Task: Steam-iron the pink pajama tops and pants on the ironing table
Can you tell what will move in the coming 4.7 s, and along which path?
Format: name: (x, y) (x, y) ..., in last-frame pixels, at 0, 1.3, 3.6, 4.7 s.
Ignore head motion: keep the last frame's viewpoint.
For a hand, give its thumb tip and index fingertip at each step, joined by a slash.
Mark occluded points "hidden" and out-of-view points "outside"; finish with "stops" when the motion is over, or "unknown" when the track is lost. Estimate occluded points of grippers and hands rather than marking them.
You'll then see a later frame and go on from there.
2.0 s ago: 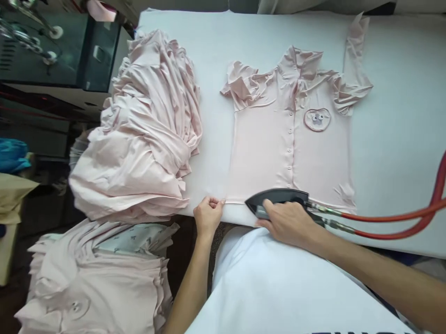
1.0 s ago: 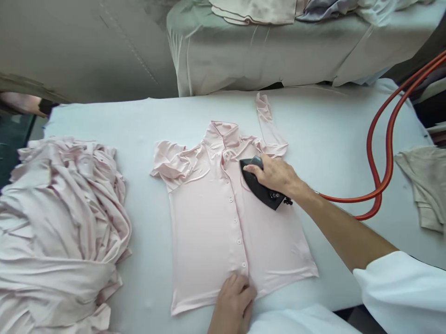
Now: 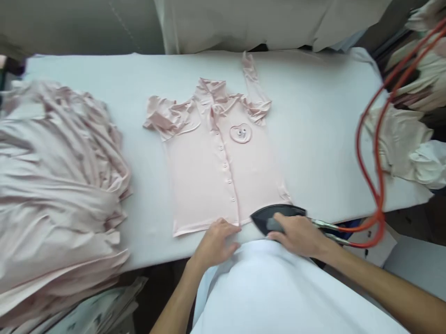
black steam iron with red hoses: (277, 219) (333, 164) (339, 146) (339, 146)
pink pajama top with heart patch: (223, 162) (222, 160) (231, 220) (228, 218)
left hand: (228, 236)/(231, 229) (285, 213)/(291, 194) (196, 174)/(190, 174) (192, 186)/(201, 182)
right hand: (267, 231)/(277, 229) (333, 161)/(337, 152) (256, 164)/(257, 177) (244, 179)/(239, 179)

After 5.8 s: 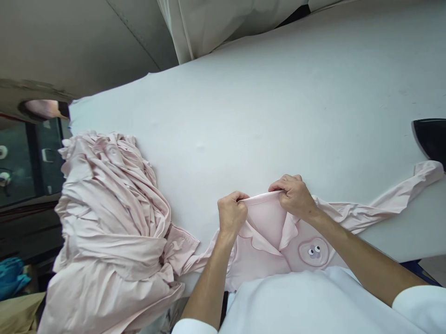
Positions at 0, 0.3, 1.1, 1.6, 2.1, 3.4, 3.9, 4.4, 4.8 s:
black steam iron with red hoses: (432, 139) (432, 139) (432, 139) (432, 139) (432, 139) (432, 139) (347, 188) (286, 223) (281, 192)
pink pajama top with heart patch: (277, 250) (279, 250) (264, 287) (272, 296) (311, 255) (288, 257) (298, 245) (261, 268) (265, 245)
left hand: (240, 206)/(251, 200) (243, 208)/(251, 205) (217, 238)/(212, 239) (223, 240)/(219, 234) (302, 196)/(295, 190) (288, 271)/(291, 256) (267, 189)/(254, 183) (269, 185)/(252, 183) (240, 195)/(242, 198)
right hand: (284, 195)/(271, 193) (283, 197)/(274, 198) (237, 225)/(239, 198) (316, 207)/(322, 198) (319, 192)/(327, 194) (315, 235)/(322, 233) unknown

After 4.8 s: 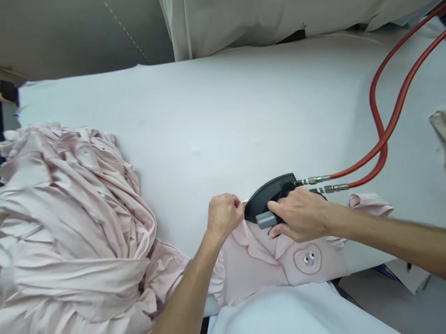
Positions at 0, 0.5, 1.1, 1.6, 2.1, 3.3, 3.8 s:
black steam iron with red hoses: (273, 199) (262, 238) (277, 251) (259, 172) (293, 191) (289, 206) (326, 241)
pink pajama top with heart patch: (272, 260) (253, 291) (252, 292) (278, 261) (279, 251) (298, 276) (279, 264)
left hand: (239, 204)/(240, 207) (237, 211)/(241, 211) (244, 208)/(241, 212) (228, 204)/(228, 203) (254, 187)/(248, 188) (263, 243)/(260, 249) (283, 264)/(283, 263)
right hand: (268, 225)/(282, 213) (250, 264)/(265, 264) (272, 284)/(290, 284) (246, 190)/(264, 179) (294, 209)/(312, 198) (301, 237)/(315, 227) (347, 295)/(363, 282)

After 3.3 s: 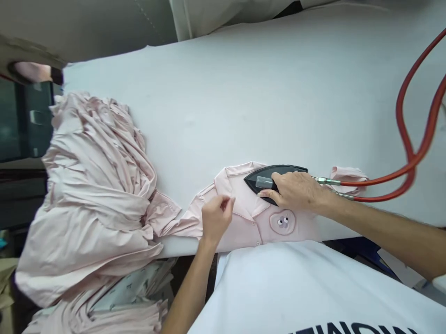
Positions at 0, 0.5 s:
black steam iron with red hoses: (275, 183) (298, 228)
left hand: (234, 198)/(232, 204) (253, 222)/(254, 222)
right hand: (265, 194)/(282, 190) (295, 241)/(315, 236)

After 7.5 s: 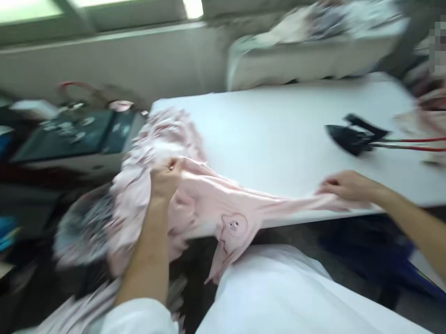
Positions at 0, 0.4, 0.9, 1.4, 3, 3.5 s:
pink pajama top with heart patch: (226, 213) (267, 177) (313, 150) (270, 170) (265, 163) (267, 163)
left hand: (183, 164)/(180, 165) (268, 183)/(261, 182) (346, 154)/(348, 154) (268, 152)/(258, 161) unknown
right hand: (328, 196)/(334, 196) (342, 181)/(344, 185) (377, 148)/(375, 156) (317, 171)/(321, 175) (336, 145)/(331, 149) (352, 117)/(350, 123)

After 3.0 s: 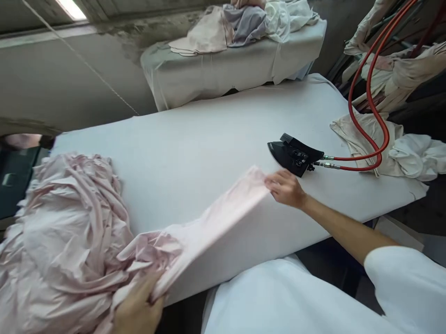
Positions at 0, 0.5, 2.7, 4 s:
black steam iron with red hoses: (294, 155) (289, 157) (322, 169) (322, 169)
pink pajama top with heart patch: (167, 255) (186, 234) (186, 234) (216, 191)
right hand: (269, 185)/(266, 189) (285, 146)/(287, 148) (260, 152)/(267, 144) (292, 195)/(289, 187)

